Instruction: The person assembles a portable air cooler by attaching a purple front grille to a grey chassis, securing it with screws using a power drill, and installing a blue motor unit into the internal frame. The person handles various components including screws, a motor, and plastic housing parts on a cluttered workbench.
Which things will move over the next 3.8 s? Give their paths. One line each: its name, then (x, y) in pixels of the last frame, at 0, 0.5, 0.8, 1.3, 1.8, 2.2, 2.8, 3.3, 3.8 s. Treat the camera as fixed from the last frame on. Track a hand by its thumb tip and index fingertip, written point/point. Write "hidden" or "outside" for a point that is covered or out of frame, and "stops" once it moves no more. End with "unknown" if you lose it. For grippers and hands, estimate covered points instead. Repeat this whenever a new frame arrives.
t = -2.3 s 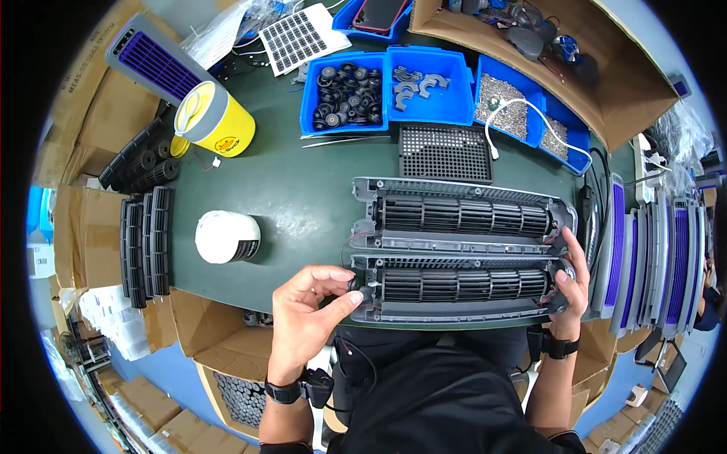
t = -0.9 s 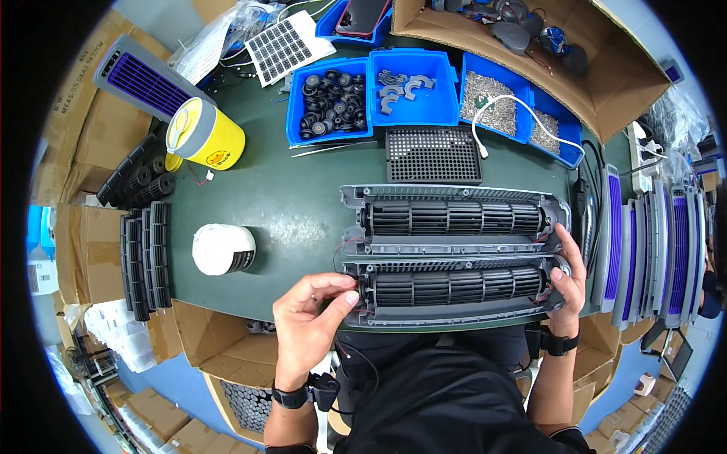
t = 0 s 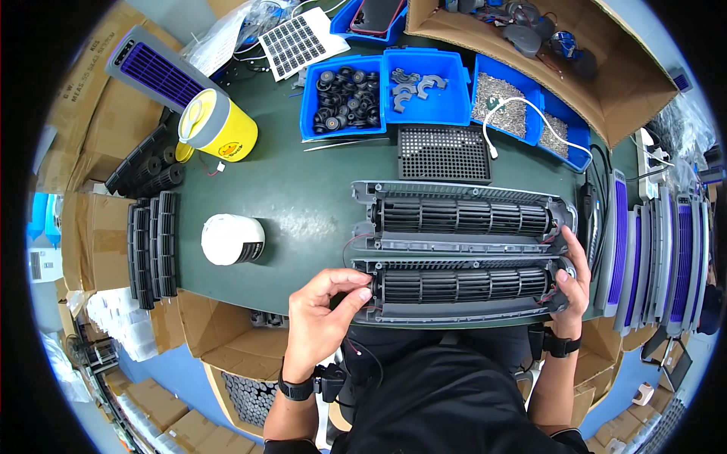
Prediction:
blue bin of grey clips: (427, 87) (427, 87) (427, 87) (418, 90) (420, 89) (414, 89) (419, 94) (414, 103) (427, 98)
left hand: (366, 291)/(363, 279) (347, 255)/(346, 232) (415, 104)/(413, 85) (414, 100)/(416, 87) (401, 80)/(416, 78) (391, 98)/(400, 88) (406, 85)/(419, 76) (424, 126)/(400, 108) (395, 108)/(382, 115)
right hand: (561, 277)/(559, 227) (558, 277)/(555, 230) (553, 281)/(549, 231) (547, 284)/(543, 236) stops

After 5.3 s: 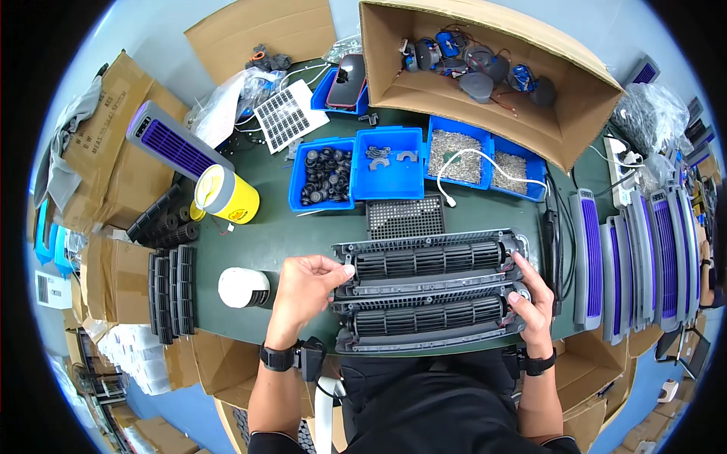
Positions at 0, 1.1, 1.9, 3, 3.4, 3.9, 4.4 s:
grey chassis with black fan rotor: (432, 320) (432, 320) (429, 317) (443, 308) (452, 313) (458, 312) (459, 313)
black electric screwdriver: (552, 250) (552, 250) (552, 250) (551, 250) (674, 251) (428, 136) (387, 150)
left hand: (350, 268)/(343, 276) (328, 325)/(321, 295) (345, 315)/(331, 295) (409, 288)/(420, 275) (425, 290)/(426, 282) (449, 290)/(443, 286) (449, 293)/(445, 283)
right hand: (511, 299)/(515, 254) (513, 293)/(517, 252) (512, 294)/(516, 252) (540, 273)/(562, 243) (661, 263)/(662, 207) (375, 143)/(387, 131) (341, 157)/(365, 161)

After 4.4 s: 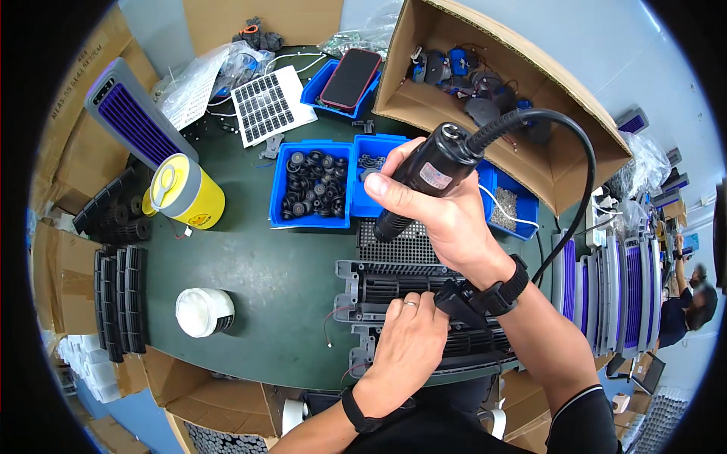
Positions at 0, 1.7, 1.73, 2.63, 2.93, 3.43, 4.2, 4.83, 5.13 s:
grey chassis with black fan rotor: (445, 346) (444, 354) (443, 354) (444, 362) stops
grey chassis with black fan rotor: (429, 291) (428, 296) (428, 296) (489, 282) (476, 281) (435, 289) (430, 293) stops
black electric screwdriver: (423, 182) (404, 240) (404, 242) (388, 266) (363, 262) (535, 218) (428, 276) (423, 273) (421, 274)
left hand: (437, 327)/(434, 317) (445, 325)/(453, 287) (447, 324)/(453, 286) (450, 333)/(450, 297) (444, 336)/(448, 307) (437, 333)/(441, 317) (353, 316)/(342, 307) (347, 313)/(344, 309) (349, 310)/(344, 311)
right hand: (366, 181)/(389, 189) (322, 285)/(340, 255) (322, 288)/(340, 258) (306, 330)/(321, 288) (285, 327)/(299, 287) (529, 161)/(500, 186) (414, 297)/(426, 263) (413, 296)/(431, 268) (412, 296)/(430, 268)

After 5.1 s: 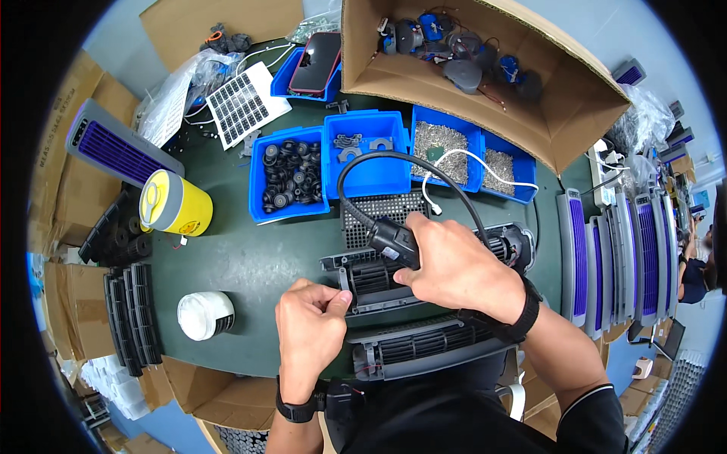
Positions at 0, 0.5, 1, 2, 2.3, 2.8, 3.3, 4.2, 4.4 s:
grey chassis with black fan rotor: (423, 272) (425, 272) (427, 262) (422, 262) (421, 261) (412, 266) (408, 268) (418, 263) (420, 264)
black electric screwdriver: (411, 252) (415, 242) (490, 133) (369, 149) (402, 146) (372, 247) (363, 256) (390, 265) (388, 270)
left hand: (343, 296)/(339, 298) (406, 331)/(391, 298) (470, 324)/(414, 269) (465, 317)/(425, 267) (459, 315)/(426, 262) (452, 320)/(431, 266) (442, 314)/(427, 268) stops
right hand: (404, 276)/(422, 245) (407, 271)/(420, 240) (370, 145)/(403, 118) (303, 167)/(326, 156) (303, 178)/(327, 147) (292, 292)/(306, 259) (282, 297)/(302, 264) (307, 307)/(328, 258) (305, 311)/(315, 274)

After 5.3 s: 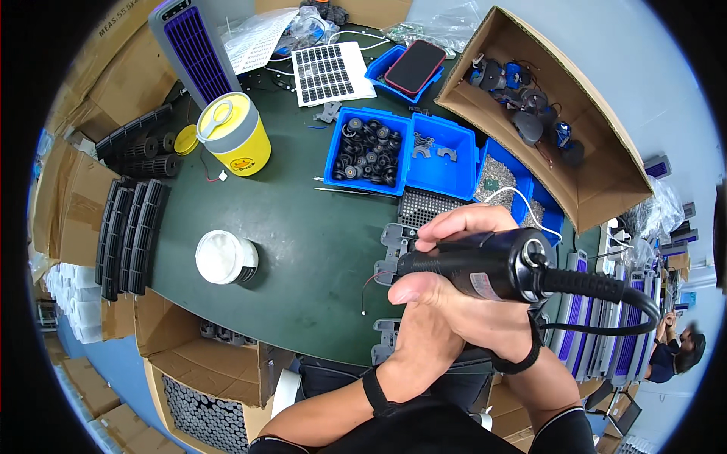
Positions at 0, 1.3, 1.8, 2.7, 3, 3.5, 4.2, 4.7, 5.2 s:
grey chassis with black fan rotor: (466, 358) (466, 358) (448, 352) (454, 334) (450, 332) (451, 329) stops
black electric screwdriver: (477, 266) (466, 289) (470, 293) (478, 157) (467, 153) (529, 161) (509, 299) (483, 314) (491, 165)
left hand: (478, 308)/(480, 271) (435, 342)/(439, 322) (398, 356)/(389, 314) (404, 330)/(390, 305) (399, 328)/(389, 301) (400, 322)/(392, 296) stops
right hand: (390, 296)/(431, 241) (388, 317)/(401, 284) (394, 329)/(405, 285) (428, 150)/(443, 154) (411, 153)/(429, 158) (462, 160)/(475, 150) (420, 331)/(443, 295) (408, 352)/(421, 313) (433, 162)/(452, 159)

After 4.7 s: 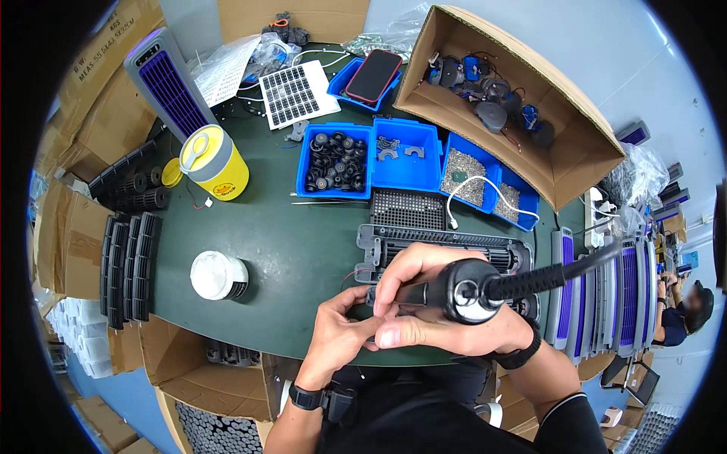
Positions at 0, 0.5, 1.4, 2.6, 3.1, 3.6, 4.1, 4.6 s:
grey chassis with black fan rotor: (445, 318) (446, 316) (445, 315) (446, 314) (447, 312) (454, 308) (446, 321) (416, 325)
black electric screwdriver: (445, 295) (440, 152) (425, 149) (463, 315) (444, 331) (500, 366) (564, 261) (561, 273)
left hand: (389, 316)/(380, 293) (389, 316)/(379, 293) (388, 312)/(380, 293) (388, 303)/(383, 290) (384, 305)/(382, 288) (381, 307)/(379, 294) (370, 318)/(361, 296) (336, 326)/(317, 301)
right hand: (377, 336)/(387, 300) (380, 163)/(400, 157) (367, 163)/(384, 156) (404, 332)/(423, 297) (378, 362)/(392, 325) (434, 410)/(438, 372) (555, 251)/(565, 245) (510, 270)/(525, 239)

